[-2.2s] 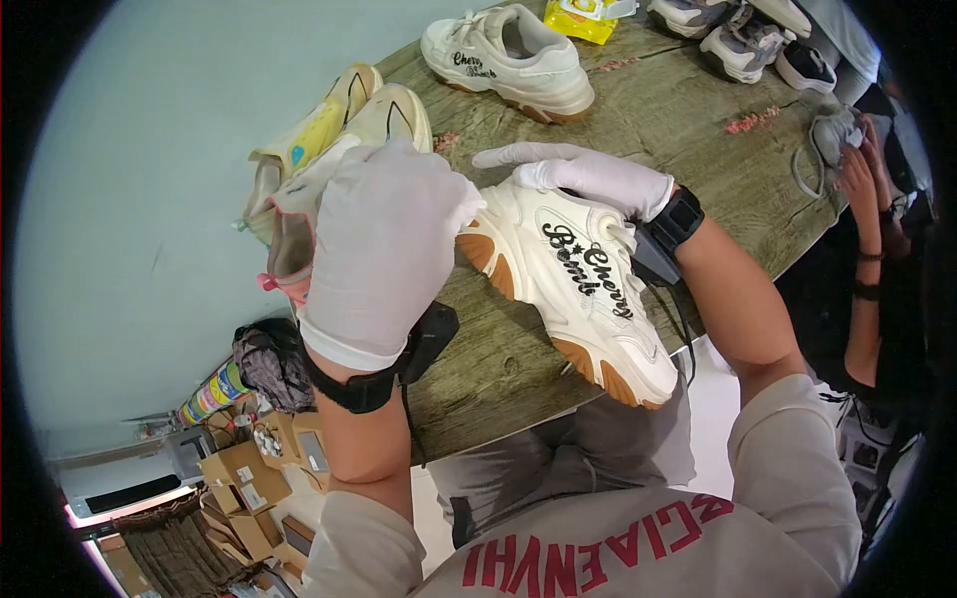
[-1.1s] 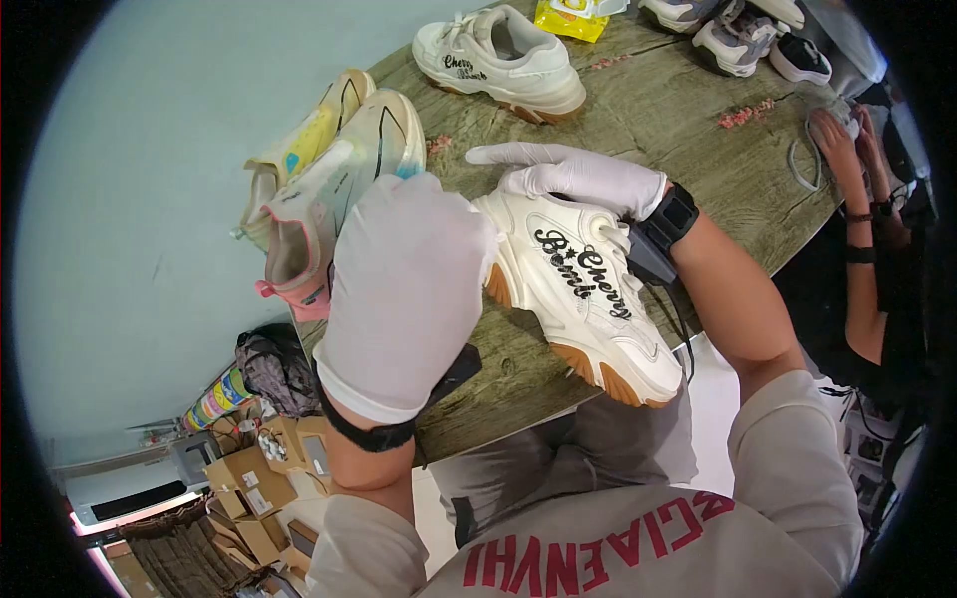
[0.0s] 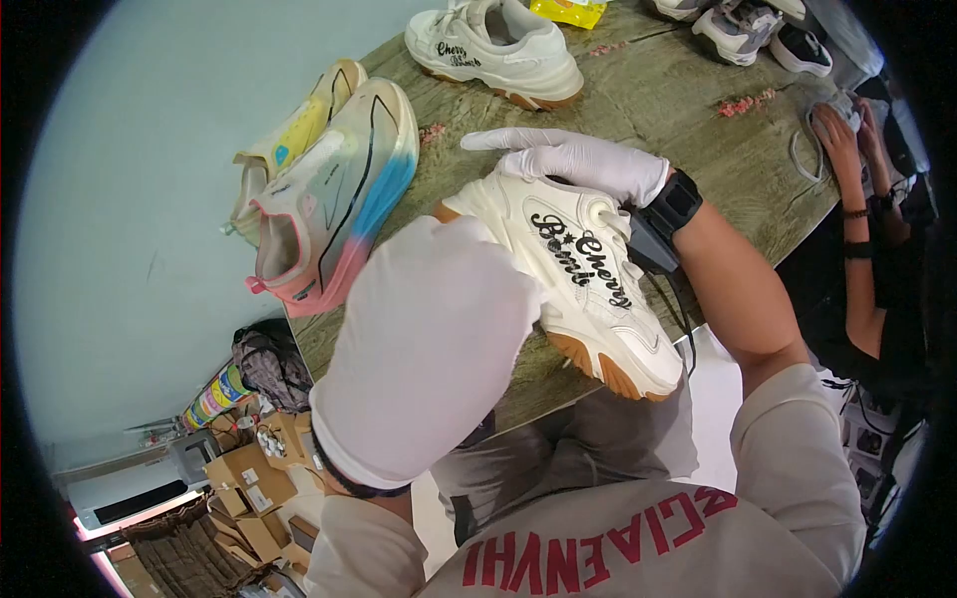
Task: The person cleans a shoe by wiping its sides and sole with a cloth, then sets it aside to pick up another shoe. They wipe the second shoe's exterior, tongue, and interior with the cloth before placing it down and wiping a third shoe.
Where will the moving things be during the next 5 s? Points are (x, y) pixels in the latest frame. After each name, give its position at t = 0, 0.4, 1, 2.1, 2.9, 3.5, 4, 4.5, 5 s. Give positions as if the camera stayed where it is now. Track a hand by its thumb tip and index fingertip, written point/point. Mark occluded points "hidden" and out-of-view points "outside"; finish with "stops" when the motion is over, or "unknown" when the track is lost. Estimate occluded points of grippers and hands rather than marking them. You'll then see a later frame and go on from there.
white cleaning wipe: (532, 296) (521, 230) (527, 233) hidden hidden (551, 284) (483, 187) (521, 256) (551, 302)
left hand: (514, 303)/(503, 294) (501, 230)/(495, 222) (519, 260)/(508, 254) (509, 277)/(505, 267) (539, 313)/(531, 305) (520, 301)/(519, 293) (465, 234)/(456, 217) (502, 293)/(493, 281) (521, 305)/(514, 291)
right hand: (500, 168)/(467, 147) (504, 163)/(469, 155) (501, 170)/(472, 154) (503, 166)/(464, 175) stops

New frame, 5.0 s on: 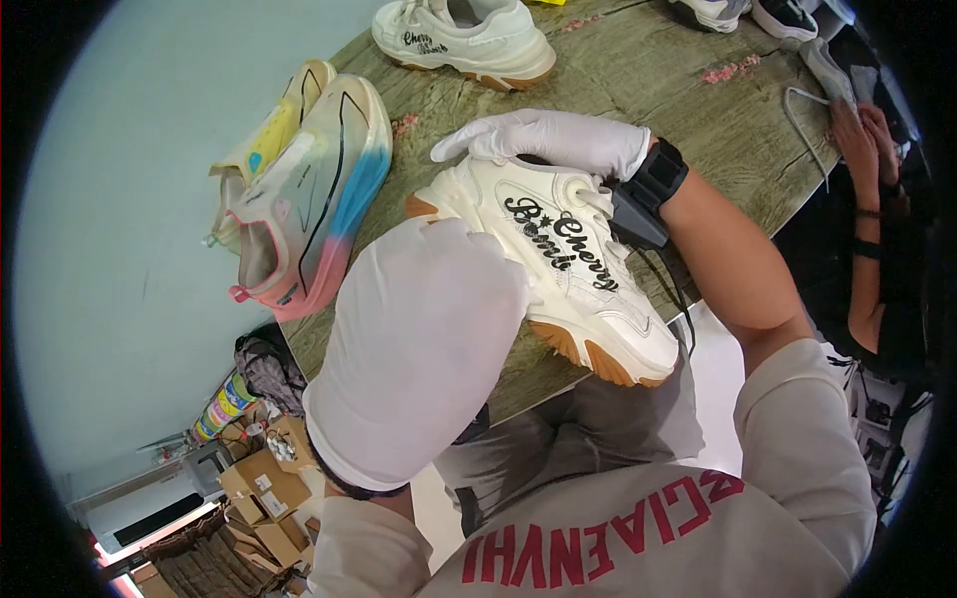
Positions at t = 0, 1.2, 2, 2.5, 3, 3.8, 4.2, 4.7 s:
white Cherry Bomb sneaker: (549, 263) (554, 264) (580, 265) (582, 233) (557, 206) (528, 215) (531, 237) (565, 268)
white cleaning wipe: (531, 290) (522, 209) hidden hidden hidden hidden hidden (556, 264)
left hand: (499, 296)/(490, 282) (489, 228)/(483, 209) (546, 282)/(534, 273) (560, 321)/(561, 298) (579, 327)/(578, 300) (599, 308)/(600, 288) (632, 340)/(633, 326) (515, 319)/(530, 298)

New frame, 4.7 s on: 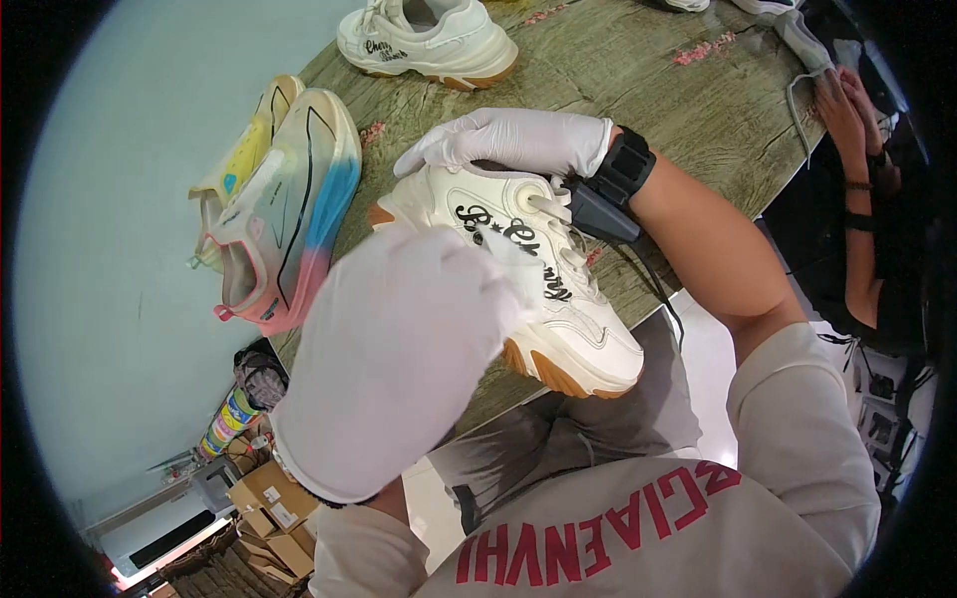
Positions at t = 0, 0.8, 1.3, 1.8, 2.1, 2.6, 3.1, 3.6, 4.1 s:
white Cherry Bomb sneaker: (535, 266) (513, 275) (509, 277) (509, 272) (510, 270) (504, 278) (506, 282) (499, 296) (493, 308)
white cleaning wipe: (516, 266) (529, 317) (536, 348) (578, 368) (603, 373) (540, 381) (370, 181) (367, 193) (401, 187)
left hand: (478, 324)/(491, 302) (499, 358)/(503, 355) (553, 397)/(546, 403) (571, 416)/(573, 393) (593, 418)/(582, 406) (495, 413)/(509, 395) (346, 209)/(331, 196) (352, 217)/(347, 204) (398, 218)/(383, 197)
right hand: (434, 161)/(409, 176) (431, 162)/(406, 179) (433, 167)/(410, 175) (433, 163)/(409, 172) (433, 161)/(404, 169) (426, 164)/(408, 182) (432, 164)/(418, 175) (459, 208)/(438, 206) (431, 187)/(392, 157)

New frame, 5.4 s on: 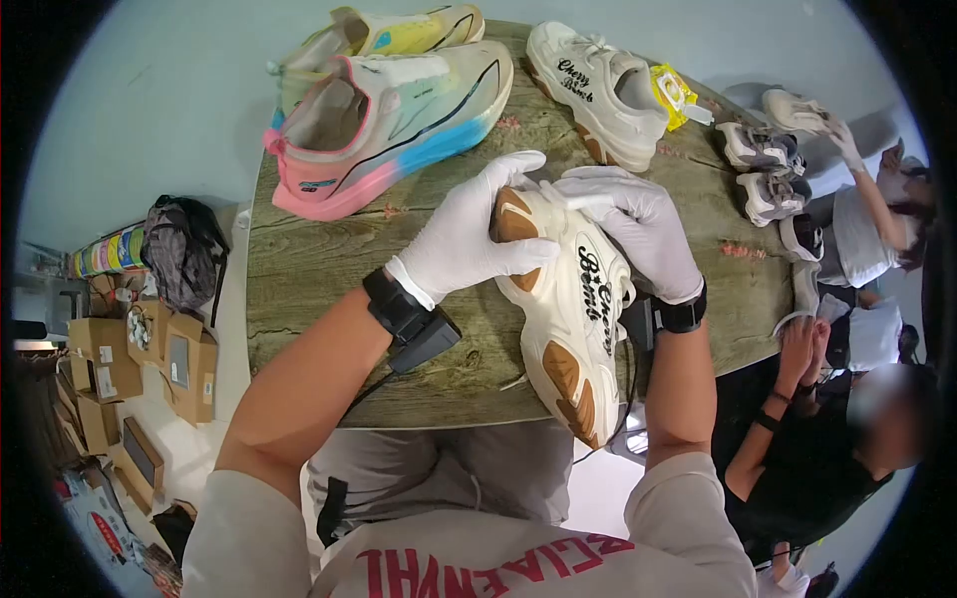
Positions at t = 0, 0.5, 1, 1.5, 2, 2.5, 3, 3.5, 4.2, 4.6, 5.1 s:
white Cherry Bomb sneaker: (568, 306) (569, 302) (569, 275) (558, 267) (554, 273) (555, 275) (554, 272) (554, 284) (553, 353) stops
white cleaning wipe: (580, 199) (614, 158) (658, 161) (608, 240) (585, 260) (588, 293) (592, 311) (674, 156) (643, 159) (625, 155) (621, 156)
left hand: (552, 254)/(541, 160) (549, 242)/(540, 162) (531, 200)/(505, 125) (521, 176)/(500, 115) (525, 180)/(511, 121) (521, 180)/(516, 124) (515, 179)/(516, 126) (497, 195)/(525, 140) (460, 275)/(459, 250) (480, 289)/(510, 259) (464, 315)/(452, 321)
right hand: (583, 204)/(567, 193) (627, 175)/(603, 167) (672, 168)/(658, 154) (631, 246)/(607, 235) (605, 272)/(594, 263) (603, 326)/(591, 308) (607, 334)/(603, 325) (698, 157)/(675, 147) (657, 147)/(636, 147) (639, 149)/(621, 155) (635, 150)/(617, 158)

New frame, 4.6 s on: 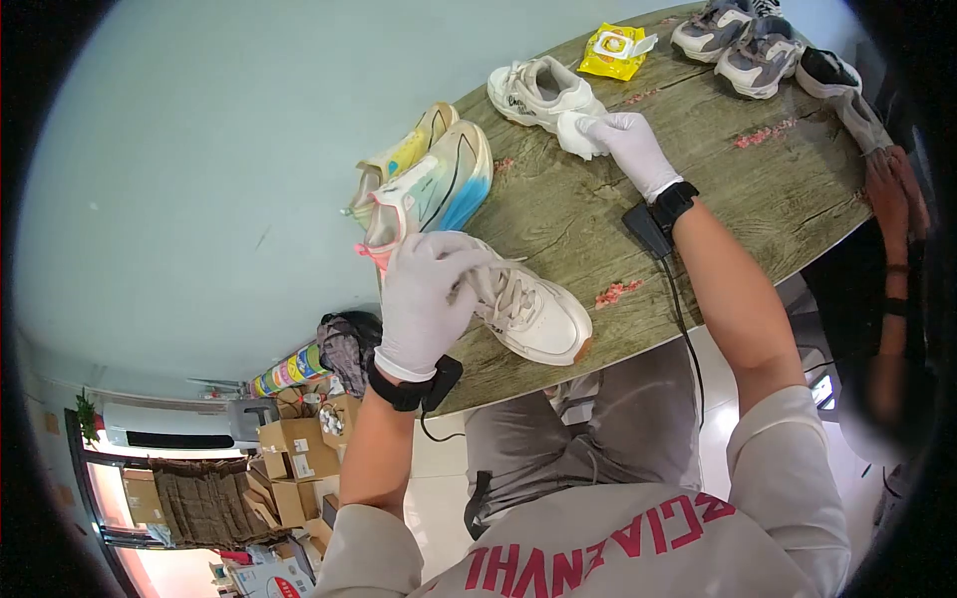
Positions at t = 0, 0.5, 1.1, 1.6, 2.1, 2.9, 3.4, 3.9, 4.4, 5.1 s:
white Cherry Bomb sneaker: (516, 303) (516, 303) (516, 303) (516, 303) (516, 303) (502, 309) (468, 318) (538, 228) (537, 188) (553, 251)
white cleaning wipe: (579, 135) (576, 137) (576, 138) (576, 138) (576, 140) (578, 138) (577, 136) (590, 125) (582, 132) (497, 156)
left hand: (475, 280)/(479, 256) (473, 299)/(457, 303) (444, 322)/(445, 309) (483, 277)/(473, 253) (468, 321)/(447, 322) (461, 240)/(453, 269) (432, 295)/(443, 295) (496, 198)/(513, 198) (497, 182)/(492, 175) (515, 204)/(516, 231)
right hand: (581, 123)/(580, 136) (577, 127)/(579, 140) (576, 127)/(579, 143) (577, 126)/(575, 138) (574, 129)/(572, 140) (577, 125)/(580, 142) (577, 129)/(579, 141) (590, 119)/(588, 126) (586, 123)/(585, 129) (493, 147)/(502, 142)

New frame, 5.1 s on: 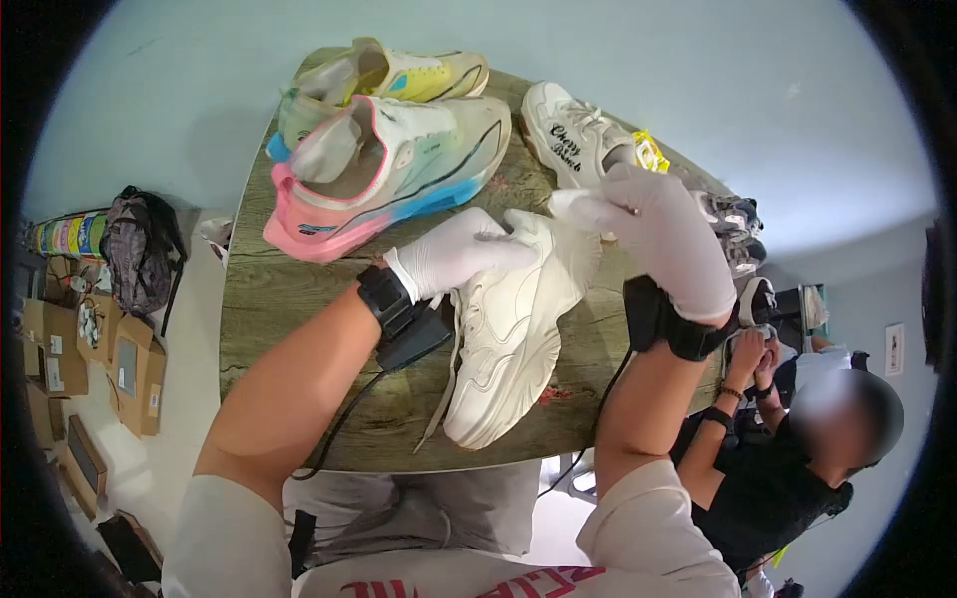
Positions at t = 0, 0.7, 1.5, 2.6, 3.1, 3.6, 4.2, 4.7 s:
white cleaning wipe: (574, 208) (576, 203) (567, 179) (581, 202) (580, 215) (582, 228) (577, 237) (564, 252)
left hand: (528, 259)/(497, 282) (534, 252)/(516, 279) (535, 252)/(519, 277) (522, 249)/(505, 277) (521, 251)/(503, 278) (529, 252)/(501, 279) (527, 254)/(497, 280) (527, 249)/(514, 271)
right hand: (592, 202)/(588, 197) (582, 214)/(589, 213) (564, 188)/(591, 195) (582, 199)/(603, 211) (585, 220)/(588, 217) (586, 231)/(586, 226) (597, 237)/(591, 227) (580, 254)/(581, 239)

